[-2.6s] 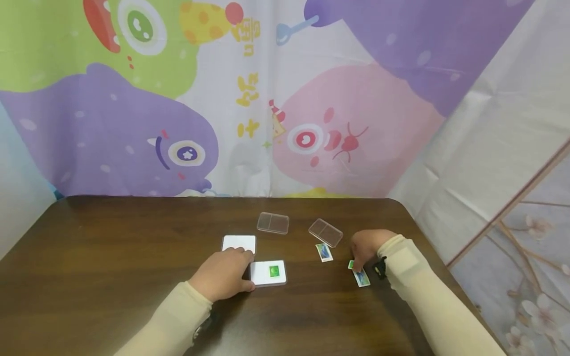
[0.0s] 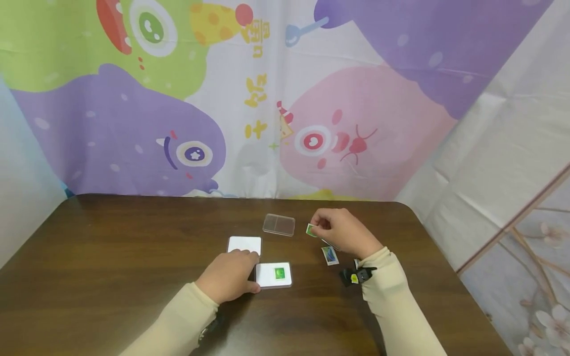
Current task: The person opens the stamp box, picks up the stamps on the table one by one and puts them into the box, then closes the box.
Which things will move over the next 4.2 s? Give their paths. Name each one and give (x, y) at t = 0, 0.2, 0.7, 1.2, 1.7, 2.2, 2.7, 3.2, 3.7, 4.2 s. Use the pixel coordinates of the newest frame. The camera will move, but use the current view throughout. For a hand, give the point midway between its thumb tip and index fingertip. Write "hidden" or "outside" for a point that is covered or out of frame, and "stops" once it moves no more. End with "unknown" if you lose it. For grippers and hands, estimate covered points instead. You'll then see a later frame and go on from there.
green stamp: (311, 230) (307, 235) (309, 234) (309, 236) (302, 239) (279, 267) (268, 276) stops
right hand: (308, 229) (306, 232) (309, 234) (307, 230) (301, 236) (278, 261) (266, 268) (266, 266) (266, 268) (267, 271)

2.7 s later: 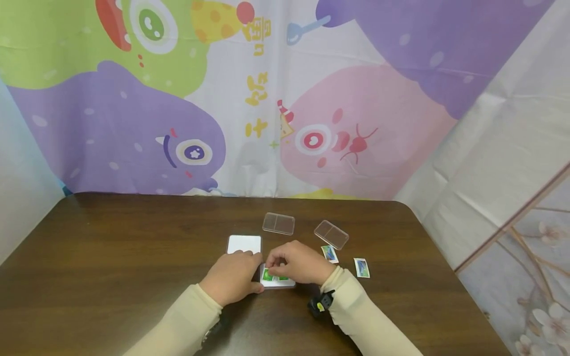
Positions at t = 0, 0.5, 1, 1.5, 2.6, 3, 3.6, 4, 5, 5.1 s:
white stamp box base: (278, 276) (278, 276) (279, 277) (280, 278) (283, 277) (282, 277) (262, 276) (242, 272) (226, 267) (224, 266)
green stamp: (283, 278) (283, 278) (283, 278) (283, 278) (283, 278) (285, 274) (264, 272) (244, 269) (225, 266) (223, 264)
green stamp: (268, 275) (268, 274) (268, 273) (268, 274) (268, 274) (267, 274) (245, 274) (227, 270) (208, 265) (206, 263)
left hand: (259, 274) (259, 275) (260, 274) (260, 275) (261, 274) (260, 274) (238, 273) (221, 269) (207, 262) (205, 261)
right hand: (266, 267) (266, 265) (266, 267) (267, 270) (332, 230) (332, 235) (325, 252) (319, 249) stops

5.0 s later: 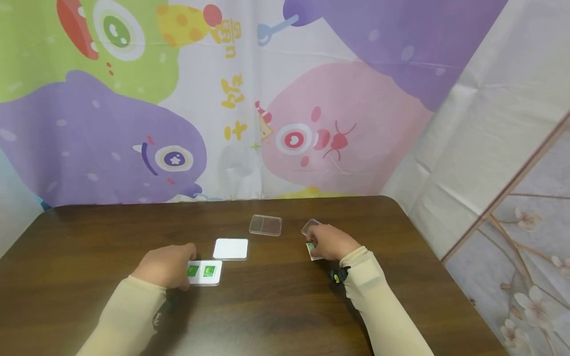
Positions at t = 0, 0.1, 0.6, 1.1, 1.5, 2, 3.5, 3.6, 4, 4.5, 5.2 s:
white stamp box base: (231, 249) (231, 249) (231, 249) (233, 249) (242, 250) (270, 271) (266, 287) (266, 287) (268, 286) stops
blue-green landscape stamp: (313, 251) (313, 251) (313, 251) (313, 254) (314, 256) (312, 257) (305, 266) (304, 266) (301, 266) (299, 255) (294, 245)
left hand: (192, 268) (190, 268) (227, 239) (232, 248) (241, 247) (266, 269) (255, 284) (255, 284) (256, 284) stops
right hand: (306, 245) (306, 246) (304, 246) (306, 248) (307, 248) (305, 250) (300, 259) (299, 260) (297, 260) (293, 249) (287, 240)

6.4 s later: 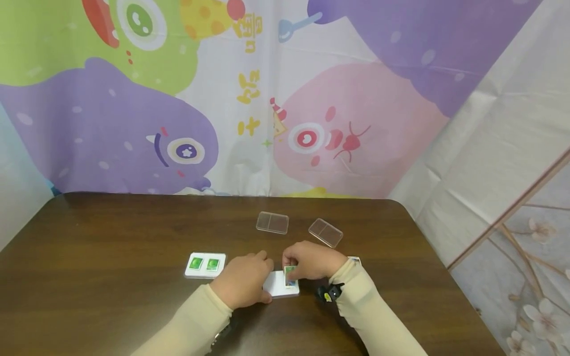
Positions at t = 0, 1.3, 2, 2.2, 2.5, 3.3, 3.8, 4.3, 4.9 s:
right hand: (286, 270) (289, 273) (287, 275) (288, 273) (287, 274) (313, 250) (348, 254) (347, 260) (343, 259)

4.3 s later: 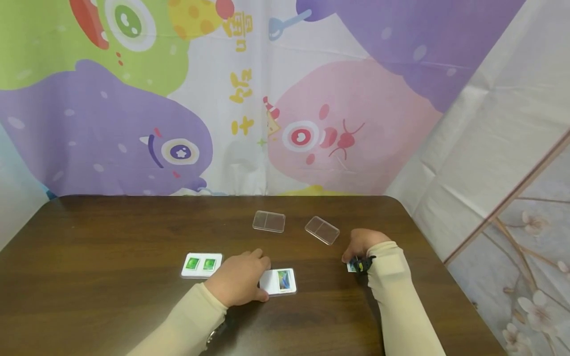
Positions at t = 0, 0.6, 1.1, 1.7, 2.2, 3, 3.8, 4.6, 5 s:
blue-green landscape stamp: (353, 265) (348, 263) (343, 261) (326, 253) (324, 259) (323, 253) (317, 244) (311, 242) (308, 240)
right hand: (343, 257) (339, 257) (331, 254) (320, 250) (321, 254) (321, 247) (314, 239) (307, 234) (303, 234)

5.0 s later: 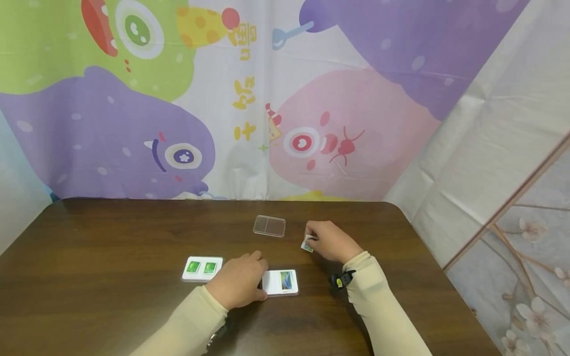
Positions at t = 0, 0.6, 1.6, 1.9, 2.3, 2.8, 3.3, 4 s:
blue-green landscape stamp: (308, 243) (294, 248) (275, 278) stops
right hand: (303, 238) (290, 243) (270, 272) (269, 271) (269, 268) (268, 271) (268, 270) (272, 276)

